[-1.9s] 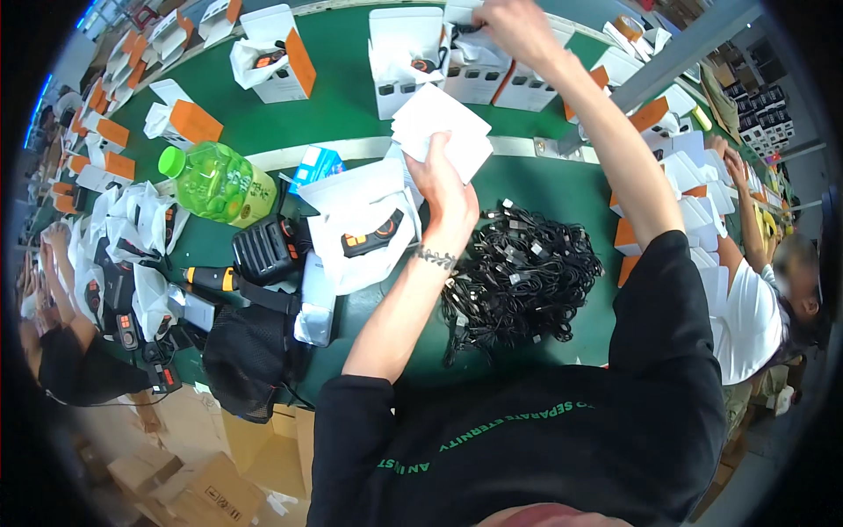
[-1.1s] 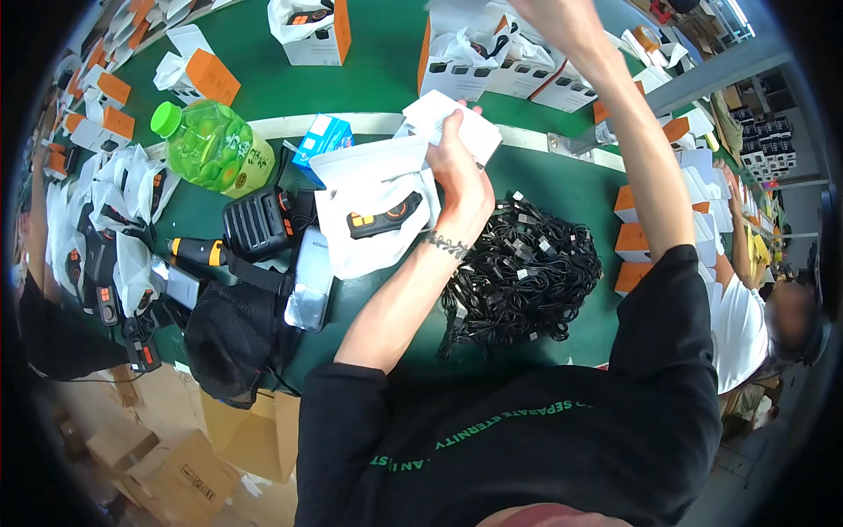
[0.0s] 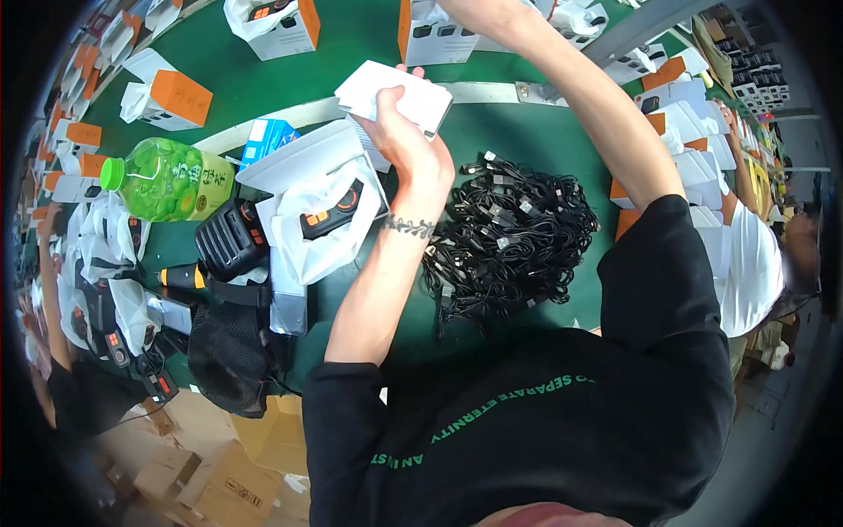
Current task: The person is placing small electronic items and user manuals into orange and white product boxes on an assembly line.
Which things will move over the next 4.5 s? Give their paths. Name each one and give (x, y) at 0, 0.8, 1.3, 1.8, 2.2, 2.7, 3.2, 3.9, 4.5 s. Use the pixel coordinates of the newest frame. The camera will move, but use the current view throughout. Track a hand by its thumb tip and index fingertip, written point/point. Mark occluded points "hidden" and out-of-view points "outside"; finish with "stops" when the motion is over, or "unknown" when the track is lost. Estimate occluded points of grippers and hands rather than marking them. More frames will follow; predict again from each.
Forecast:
stack of white manuals: (394, 99) (397, 88) (397, 83) (421, 72) (421, 83) (400, 93) (390, 94) (401, 86) (441, 72)
orange and white product box: (437, 32) (464, 27) (464, 27) (464, 27) (464, 27) (464, 27) (464, 27) (464, 27) hidden
coiled black USB cable: hidden (541, 99) (513, 11) hidden hidden hidden hidden hidden hidden
left hand: (397, 89)/(378, 71) (402, 87)/(384, 62) (399, 83)/(379, 63) (431, 75)/(398, 62) (430, 68)/(404, 56) (403, 80)/(379, 73) (401, 91)/(373, 72) (406, 86)/(376, 75) (458, 70)/(422, 53)
right hand: (446, 2)/outside (536, 150)/(540, 135) (545, 17)/(541, 7) outside outside outside (505, 118)/(507, 109) outside (467, 39)/(456, 18)

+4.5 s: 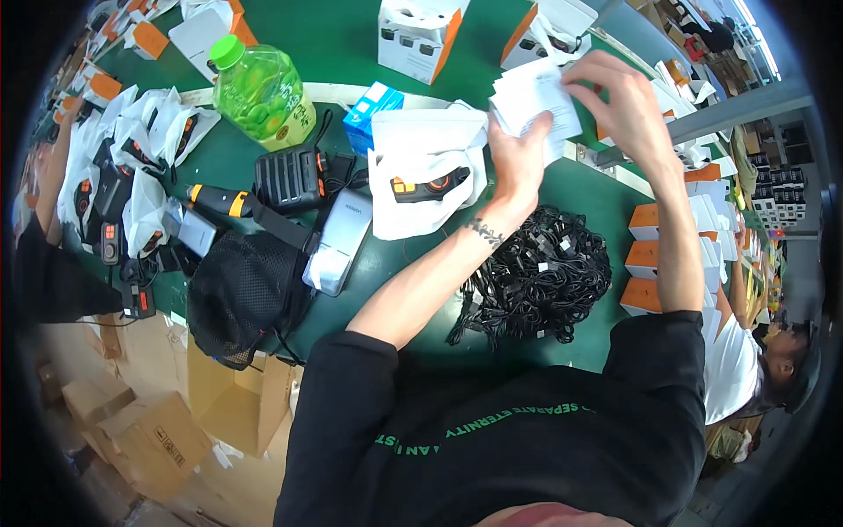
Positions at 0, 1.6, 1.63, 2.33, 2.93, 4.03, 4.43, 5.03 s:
stack of white manuals: (532, 112) (532, 131) (532, 132) (523, 134) (523, 100) (512, 124) stops
orange and white product box: (419, 40) (419, 40) (419, 40) (419, 40) (419, 40) (556, 77) (577, 88) (577, 88)
coiled black USB cable: hidden hidden hidden (543, 266) (425, 152) stops
left hand: (547, 115)/(521, 91) (542, 131)/(544, 119) (541, 128)/(543, 117) (523, 122)/(531, 111) (533, 124)/(534, 101) (523, 113)/(513, 98) (521, 114)/(513, 100) (519, 113)/(503, 98)
right hand: (567, 94)/(564, 75) (452, 166)/(453, 159) (446, 165)/(448, 162) (549, 289)/(543, 274) (498, 131)/(495, 105) (581, 43)/(583, 41) (600, 44)/(599, 45) (606, 55)/(609, 58)

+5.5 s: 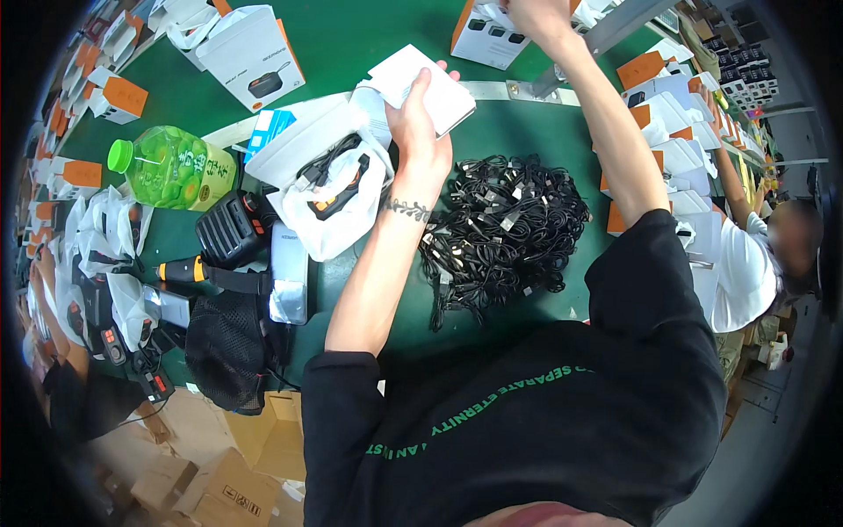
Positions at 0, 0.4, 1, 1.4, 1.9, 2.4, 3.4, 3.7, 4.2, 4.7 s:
stack of white manuals: (421, 90) (417, 92) (418, 87) (412, 90) (401, 88) (403, 88) (418, 91) (423, 97) (462, 108) (451, 92)
orange and white product box: (325, 177) (325, 177) (325, 177) (325, 177) (325, 177) (325, 177) (325, 177) (325, 177) (325, 177) outside
orange and white product box: (491, 36) (503, 37) (511, 34) (466, 30) (499, 29) stops
orange and white product box: (253, 59) (253, 59) (253, 59) (253, 59) (253, 59) (253, 59) (253, 59) (380, 26) (394, 31) (394, 31)
left hand: (427, 73)/(411, 63) (419, 72)/(411, 62) (416, 71)/(411, 61) (411, 71)/(402, 60) (406, 68)/(390, 60) (399, 72)/(388, 64) (416, 74)/(404, 67) (420, 80)/(408, 73) (463, 90)/(445, 83) (449, 85)/(451, 68)
right hand: (513, 1)/(512, 1) (503, 0)/outside (500, 18)/(504, 16) outside (494, 64)/(488, 52) (496, 138)/(479, 123) outside outside outside outside

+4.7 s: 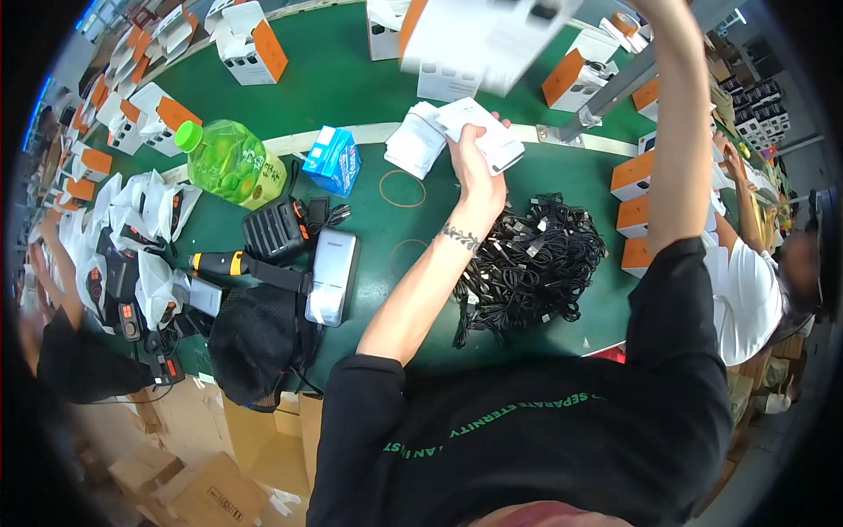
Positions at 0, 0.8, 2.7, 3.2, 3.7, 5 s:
stack of white manuals: (479, 134) (456, 103) (439, 123) (437, 123) (405, 111) (577, 182)
orange and white product box: (481, 37) (581, 40) stops
orange and white product box: (448, 82) (448, 82) (523, 73) (530, 75) (450, 72) (540, 95)
left hand: (478, 129)/(479, 113) (460, 112)/(446, 90) (445, 116)/(436, 98) (443, 114)/(433, 97) (408, 102)/(397, 85) (580, 186)/(567, 154)
right hand: outside (499, 11)/outside (544, 32)/(550, 34) (544, 59)/(537, 51) (449, 63)/(451, 62) (659, 160)/(657, 142)

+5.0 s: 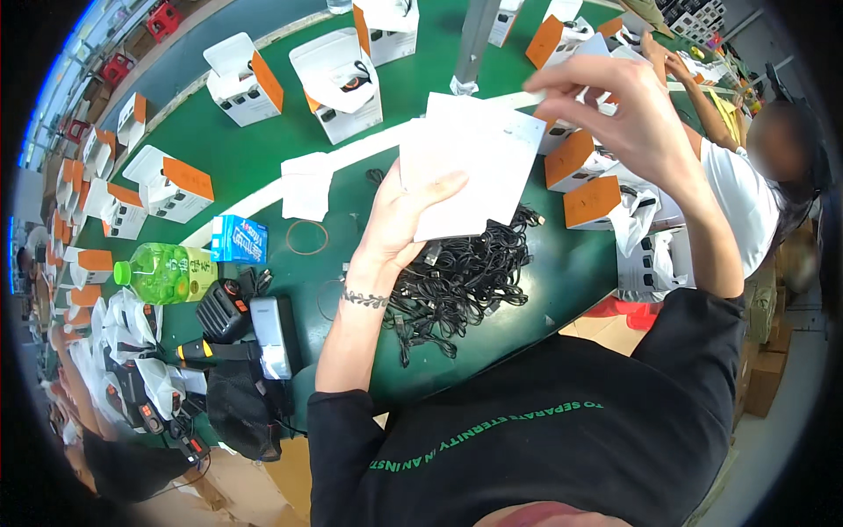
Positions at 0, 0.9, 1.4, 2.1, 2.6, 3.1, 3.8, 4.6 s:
stack of white manuals: (464, 169) (420, 155) (361, 151) (342, 150) (342, 141) (329, 142) (309, 149) (365, 144)
white manual: (507, 148) (579, 63) hidden hidden hidden hidden hidden hidden
coiled black USB cable: hidden hidden hidden hidden hidden (466, 200) (491, 105) (512, 15)
left hand: (460, 176)/(450, 140) (427, 150)/(434, 127) (362, 138)/(367, 119) (337, 126)/(352, 107) (326, 124)/(347, 100) (313, 131)/(327, 105) (295, 141)/(303, 117) (352, 150)/(367, 116)
right hand: (545, 109)/(539, 87) (599, 31)/(594, 22) outside (519, 12)/outside (519, 207)/(523, 194) (482, 197)/(453, 186) outside (511, 17)/(502, 3)

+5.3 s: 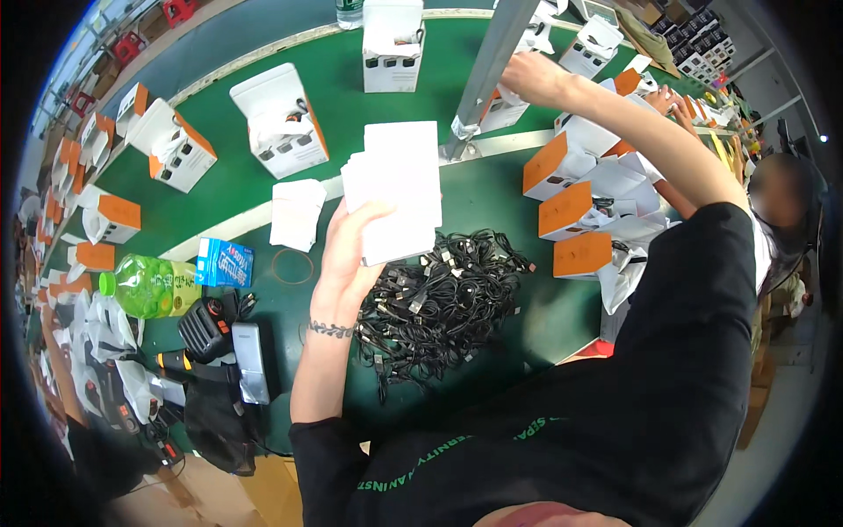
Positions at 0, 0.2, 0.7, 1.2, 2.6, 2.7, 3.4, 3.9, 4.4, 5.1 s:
stack of white manuals: (394, 191) (424, 192) (451, 234) (407, 204) (379, 184) (381, 183) (447, 214) (407, 206) (378, 196) (390, 197)
white manual: hidden hidden (534, 166) (439, 8) hidden hidden hidden hidden hidden hidden
coiled black USB cable: hidden hidden hidden hidden (560, 53) (552, 31) hidden hidden hidden hidden
white manual: hidden hidden hidden hidden hidden hidden (477, 197) (567, 43) hidden hidden
left hand: (393, 203)/(397, 169) (420, 208)/(415, 174) (463, 241)/(450, 202) (403, 211)/(422, 169) (369, 179)/(399, 145) (370, 180)/(399, 146) (451, 224)/(444, 182) (411, 187)/(430, 168) (376, 181)/(394, 158) (386, 199)/(403, 161)
right hand: (520, 80)/(516, 77) (534, 77)/(531, 66) (586, 141)/(582, 129) outside (580, 81)/(574, 75) (571, 53)/(569, 49) (539, 108)/(542, 90) (600, 37)/(595, 26) (462, 42)/(456, 36) (468, 62)/(457, 55)

